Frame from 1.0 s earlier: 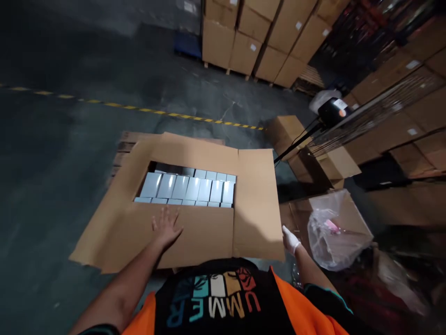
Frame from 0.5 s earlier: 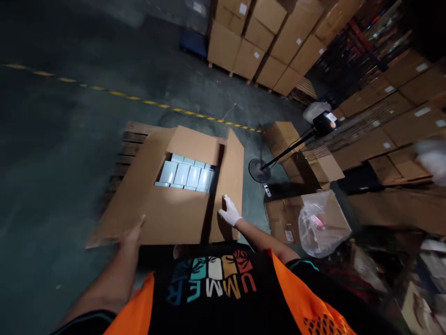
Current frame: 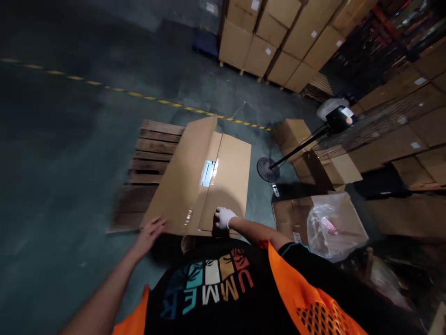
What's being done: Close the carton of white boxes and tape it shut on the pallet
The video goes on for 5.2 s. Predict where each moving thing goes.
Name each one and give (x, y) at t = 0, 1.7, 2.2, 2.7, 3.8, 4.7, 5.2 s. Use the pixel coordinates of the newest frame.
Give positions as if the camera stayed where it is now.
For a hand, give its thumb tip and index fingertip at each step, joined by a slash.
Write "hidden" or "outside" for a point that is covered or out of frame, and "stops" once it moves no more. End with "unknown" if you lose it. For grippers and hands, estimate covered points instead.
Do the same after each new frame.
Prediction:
yellow tape dispenser with clear tape roll: hidden hidden hidden hidden (198, 193) (221, 153) (221, 152)

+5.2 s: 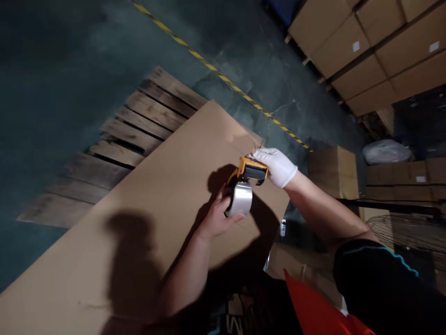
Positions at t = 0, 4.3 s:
yellow tape dispenser with clear tape roll: (243, 189) outside
left hand: (242, 214)/(240, 200) outside
right hand: (244, 153)/(248, 164) outside

